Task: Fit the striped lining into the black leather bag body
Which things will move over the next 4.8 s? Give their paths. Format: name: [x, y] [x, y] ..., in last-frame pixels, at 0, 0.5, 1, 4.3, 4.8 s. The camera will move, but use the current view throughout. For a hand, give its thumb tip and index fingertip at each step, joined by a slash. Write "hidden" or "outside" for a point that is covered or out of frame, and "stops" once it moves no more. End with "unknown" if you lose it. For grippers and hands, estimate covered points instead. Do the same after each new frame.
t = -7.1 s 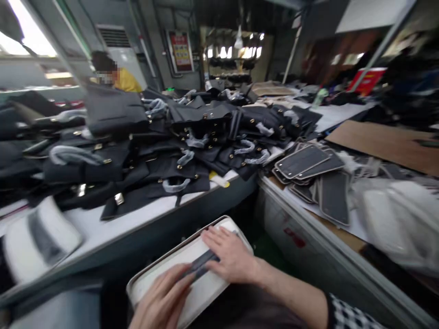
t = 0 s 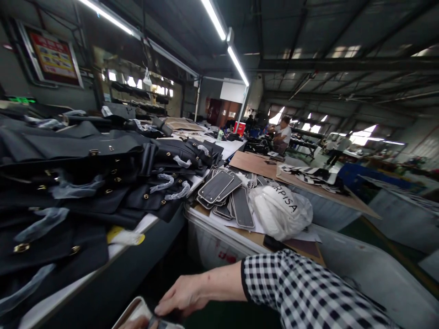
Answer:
black bag body with white striped lining panel: [141, 318] outside outside outside outside

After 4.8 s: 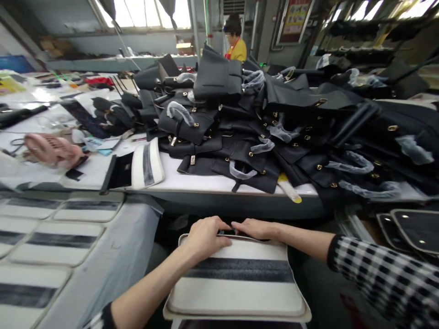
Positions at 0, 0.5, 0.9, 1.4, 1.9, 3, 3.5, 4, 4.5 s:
black bag body with white striped lining panel: [237, 276] [232, 280] [227, 284] [225, 282] [221, 284] [210, 284] [203, 284] [224, 277] [227, 270]
left hand: [231, 242]/[234, 231] [228, 245]/[226, 243] [211, 247]/[216, 243] [201, 244]/[205, 236] [200, 246]/[205, 241] [182, 250]/[190, 243] [168, 231]/[184, 242] [192, 247]/[195, 240] [196, 243]/[196, 244]
right hand: [233, 224]/[236, 240] [230, 228]/[232, 238] [224, 232]/[225, 238] [219, 230]/[230, 243] [211, 239]/[210, 244] [188, 242]/[199, 253] [174, 243]/[184, 256] [203, 240]/[200, 235] [251, 239]/[241, 236]

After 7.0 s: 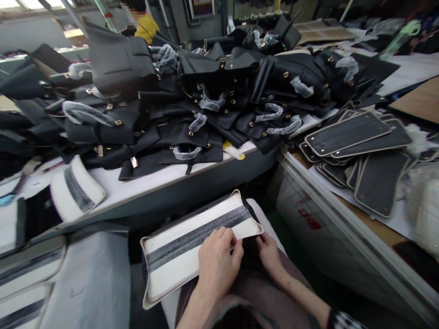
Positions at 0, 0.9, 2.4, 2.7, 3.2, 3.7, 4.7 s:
black bag body with white striped lining panel: [199, 245] [199, 245] [192, 251] [192, 248] [195, 246] [197, 242] [204, 236]
left hand: [235, 240]/[234, 247] [211, 269]/[212, 269] [169, 289]/[168, 296] [170, 286]/[168, 295] [153, 301]/[150, 304] [148, 303]/[147, 306] [190, 280]/[191, 222]
right hand: [256, 240]/[252, 238] [247, 262]/[239, 246] [206, 293]/[191, 281] [195, 301]/[182, 286] [182, 310]/[169, 295] [176, 312]/[163, 297] [230, 164]/[232, 158]

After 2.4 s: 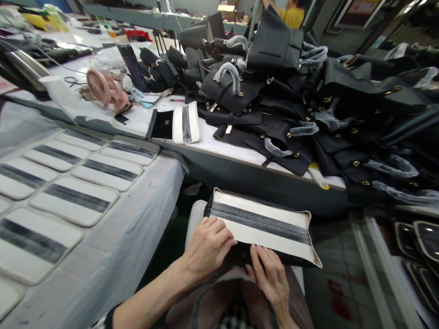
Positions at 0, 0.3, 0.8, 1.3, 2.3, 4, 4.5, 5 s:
black bag body with white striped lining panel: [261, 228] [261, 227] [264, 227] [265, 226] [267, 225] [282, 232] [276, 232] [278, 234]
yellow scraper tool with white handle: [318, 177] [318, 177] [318, 177] [318, 177] [319, 175] hidden [351, 319] [314, 289]
left hand: [234, 239]/[230, 243] [234, 238]/[230, 242] [219, 236]/[219, 236] [214, 234]/[213, 235] [241, 246]/[264, 206] [363, 280]/[335, 275] [330, 271]/[340, 268] [318, 255]/[338, 262]
right hand: [250, 267]/[253, 249] [241, 264]/[242, 245] [230, 261]/[229, 243] [225, 257]/[224, 240] [324, 186]/[326, 182] unknown

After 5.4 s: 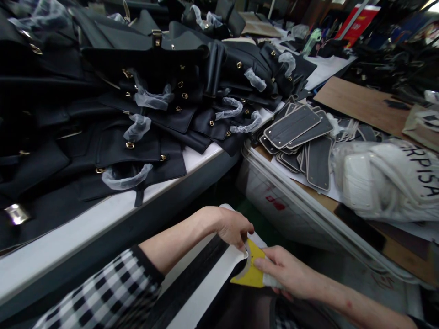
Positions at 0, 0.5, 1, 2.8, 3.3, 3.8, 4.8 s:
black bag body with white striped lining panel: [195, 281] [196, 280] [192, 285] [187, 289] [189, 280] [186, 287] [184, 292]
yellow scraper tool with white handle: [257, 271] [247, 269] [235, 267] hidden [203, 208] [208, 208] [221, 207]
left hand: [242, 254]/[254, 235] [239, 252]/[249, 248] [246, 245]/[239, 239] [205, 221]/[211, 216] [206, 221]/[212, 225] [209, 222]/[208, 235] [210, 223]/[206, 206]
right hand: [253, 260]/[255, 276] [245, 259]/[246, 277] [232, 254]/[239, 292] unknown

